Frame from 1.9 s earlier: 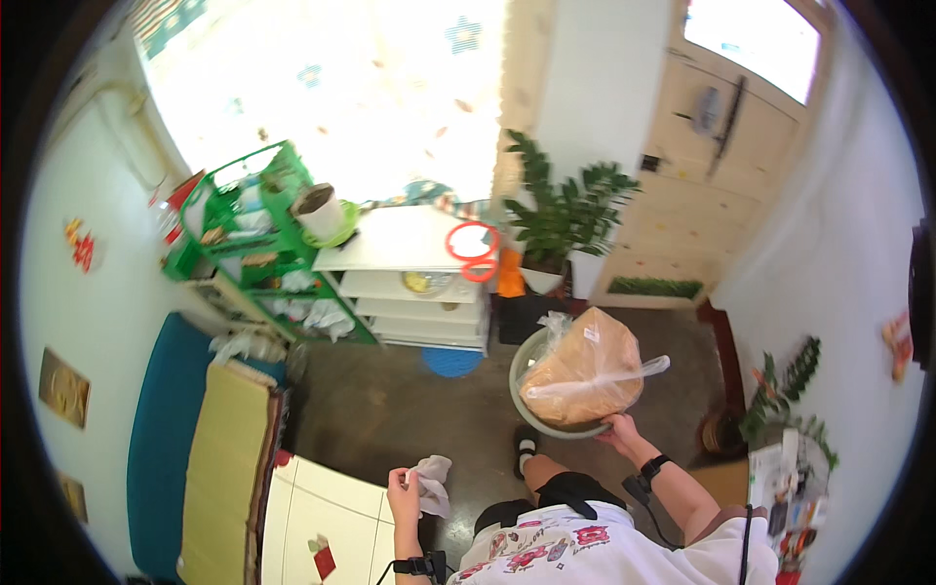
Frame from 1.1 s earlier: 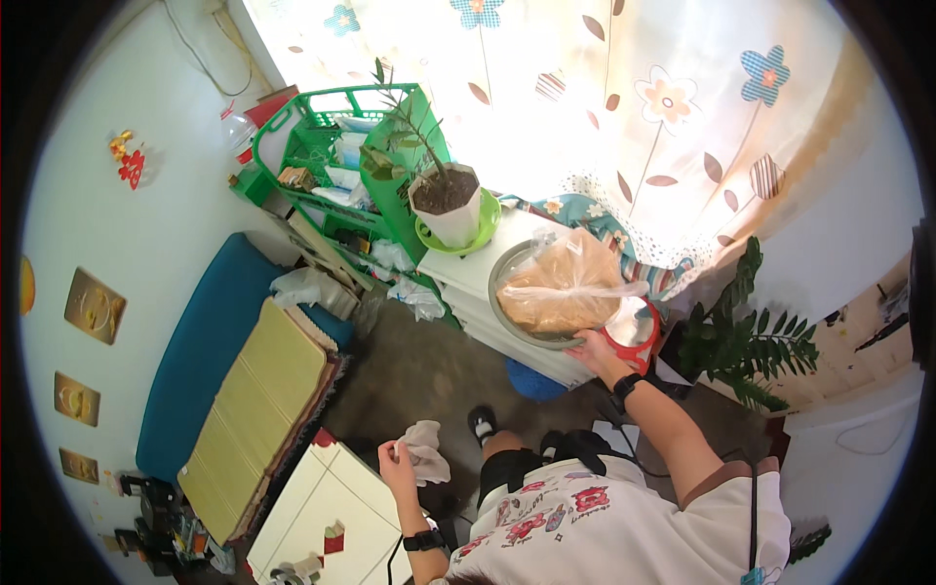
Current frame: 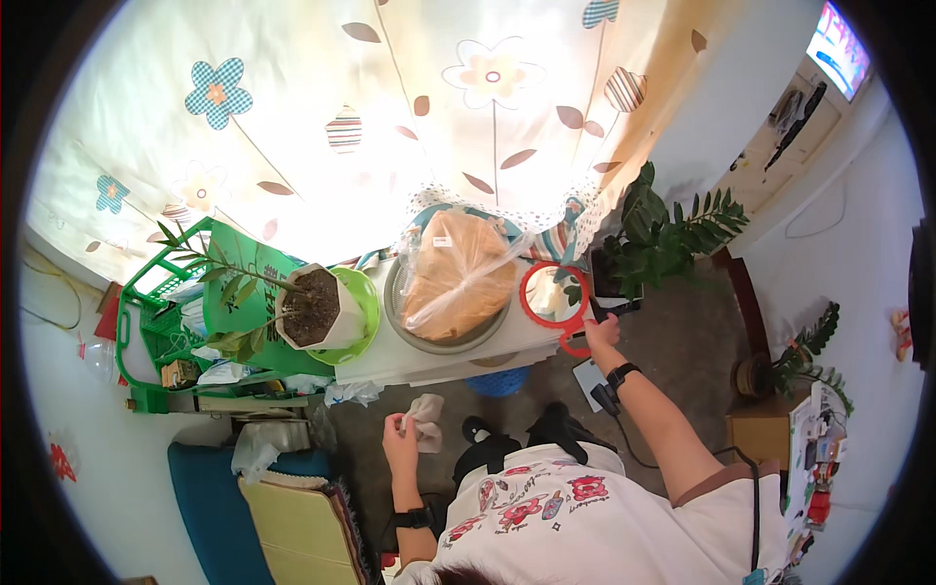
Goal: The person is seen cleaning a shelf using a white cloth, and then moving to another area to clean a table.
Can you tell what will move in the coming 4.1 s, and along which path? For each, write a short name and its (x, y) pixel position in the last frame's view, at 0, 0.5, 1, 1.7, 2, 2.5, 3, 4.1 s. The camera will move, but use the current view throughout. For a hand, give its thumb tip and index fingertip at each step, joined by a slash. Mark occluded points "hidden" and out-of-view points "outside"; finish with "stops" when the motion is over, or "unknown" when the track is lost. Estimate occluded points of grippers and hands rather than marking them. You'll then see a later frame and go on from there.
white cleaning cloth: (426, 421) (463, 433) (489, 442) (516, 452) (503, 469) (458, 511) (504, 466) (437, 508)
red-framed hand mirror: (557, 300) (570, 324) (578, 312) (564, 299) (570, 305) stops
left hand: (411, 419)/(403, 418) (445, 431)/(437, 429) (470, 441)/(460, 439) (501, 465)/(494, 454) (501, 476)/(496, 463) (475, 516)/(470, 497) (467, 510)/(458, 496) (450, 512)/(429, 503)
right hand: (585, 321)/(606, 313) (595, 332)/(590, 334) (599, 319)/(596, 322) (589, 341)/(591, 319) (542, 472)/(518, 446) (494, 487)/(487, 480) (504, 468)/(504, 462) (461, 535)/(425, 493)

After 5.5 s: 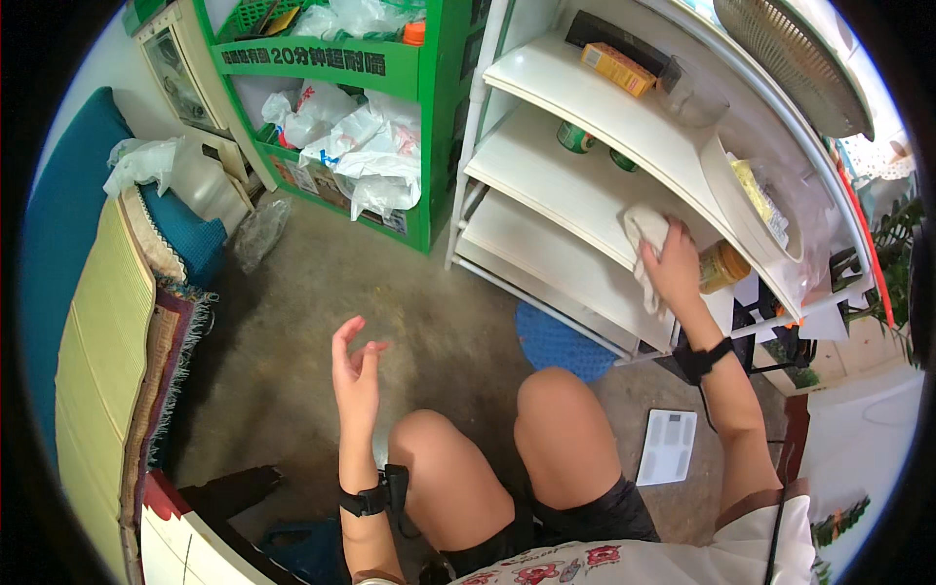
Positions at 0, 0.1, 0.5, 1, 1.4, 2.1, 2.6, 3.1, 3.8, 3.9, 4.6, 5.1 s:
white cleaning cloth: (645, 238) (646, 229) (534, 169) (633, 271) (714, 332) (677, 309) (669, 271) (681, 288) (697, 391) (691, 392) (647, 314) (508, 225)
jar with orange lid: (720, 266) (720, 266) (720, 266) (720, 266) (720, 266) (696, 256) (504, 231) (531, 265) (679, 238) (677, 237) (668, 227) (668, 227)
left hand: (373, 346)/(361, 320) (372, 346)/(359, 320) (371, 365)/(365, 343) (404, 348)/(398, 322) (607, 299)/(609, 268) (696, 269)/(678, 229) (511, 251)/(465, 196) (540, 286)/(498, 232) (678, 257)/(662, 212) (676, 255)/(658, 210) (378, 277)/(371, 263) (411, 339)/(407, 327)
right hand: (645, 244)/(666, 216) (641, 225)/(663, 204) (529, 193)/(549, 165) (639, 305)/(646, 266) (713, 354)/(731, 322) (677, 331)/(696, 289) (677, 241)/(686, 227) (693, 280)/(707, 254) (709, 396)/(714, 370) (703, 397)/(708, 372) (650, 305)/(678, 288) (509, 237)/(514, 210)

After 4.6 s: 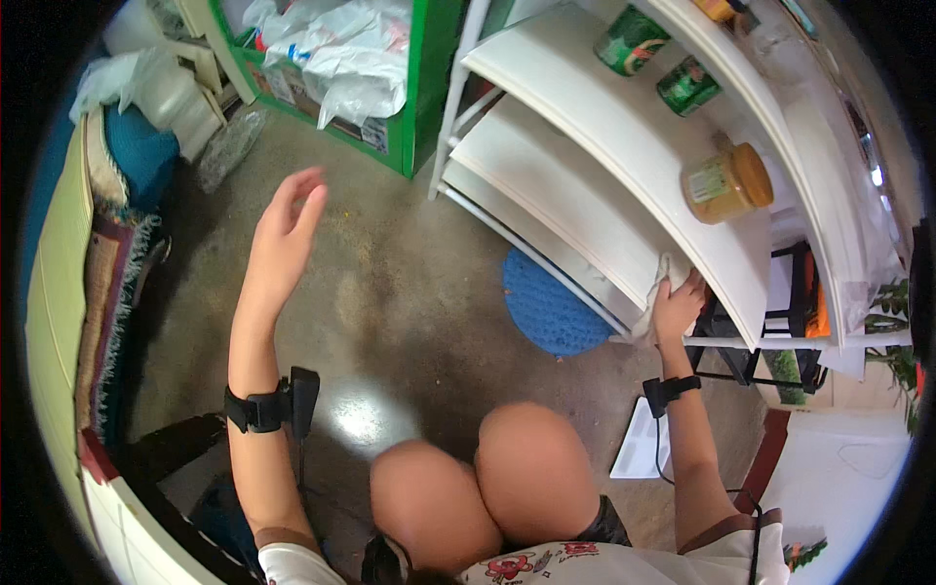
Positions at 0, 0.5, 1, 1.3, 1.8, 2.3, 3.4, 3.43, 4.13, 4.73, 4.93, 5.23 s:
white cleaning cloth: (660, 290) (512, 150) (644, 242) (674, 238) (550, 189) (652, 295) (431, 183) (425, 177) (473, 175) (602, 299) (646, 371) (646, 415)
left hand: (322, 191)/(320, 173) (365, 278)/(363, 262) (324, 291)/(321, 272) (345, 311)/(342, 293) (391, 321)/(392, 303) (374, 344)/(375, 326) (395, 355)/(395, 334) (392, 355)/(392, 334) (360, 320)/(358, 302) (336, 337)/(337, 308) (307, 424)/(317, 381) outside
right hand: (665, 280)/(700, 268) (510, 164)/(522, 133) (653, 213)/(660, 191) (676, 194)/(683, 180) (564, 208)/(555, 174) (660, 307)/(674, 277) (437, 180)/(438, 150) (434, 174)/(435, 144) (498, 159)/(503, 134) (629, 299)/(639, 283) (656, 348)/(659, 343) (662, 412)/(667, 396)

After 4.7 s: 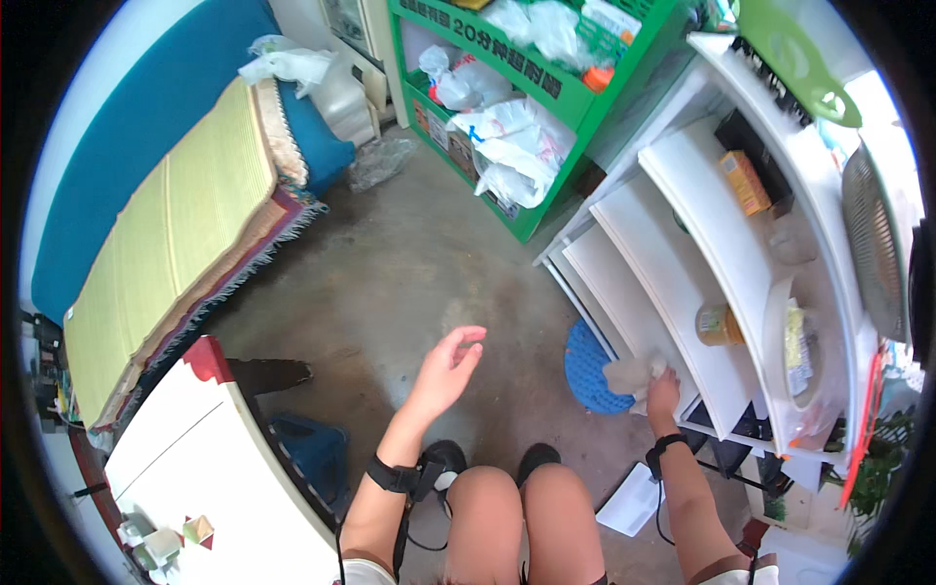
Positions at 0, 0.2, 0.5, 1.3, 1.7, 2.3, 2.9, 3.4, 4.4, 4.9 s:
white cleaning cloth: (633, 376) (649, 440) (633, 460) outside outside hidden hidden hidden hidden hidden
left hand: (480, 348)/(483, 332) (478, 384)/(483, 367) (447, 504)/(452, 480) unknown
right hand: (653, 381)/(663, 372) (662, 425)/(667, 422) (643, 460)/(651, 452) outside outside unknown

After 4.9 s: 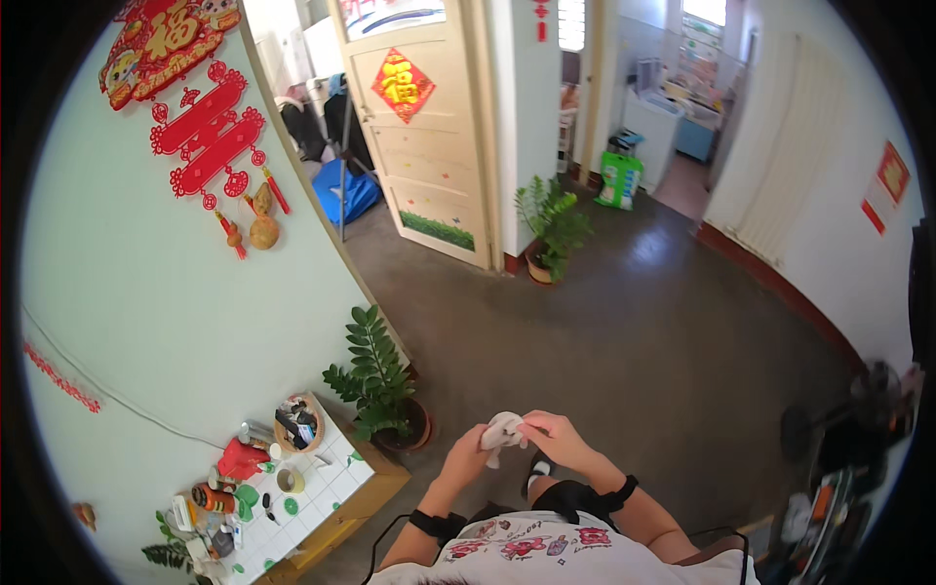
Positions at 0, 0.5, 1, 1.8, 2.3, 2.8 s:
white cleaning cloth: (503, 433) (475, 300) (429, 210) (334, 176) (288, 170) (238, 193)
left hand: (490, 446)/(492, 429) (449, 307)/(450, 303) (405, 202)/(409, 204) (322, 174)/(323, 175) (287, 171)/(285, 170) (250, 196)/(239, 200)
right hand: (524, 426)/(520, 426) (493, 274)/(493, 278) (447, 198)/(451, 201) (341, 173)/(343, 175) (291, 168)/(291, 171) (239, 182)/(238, 185)

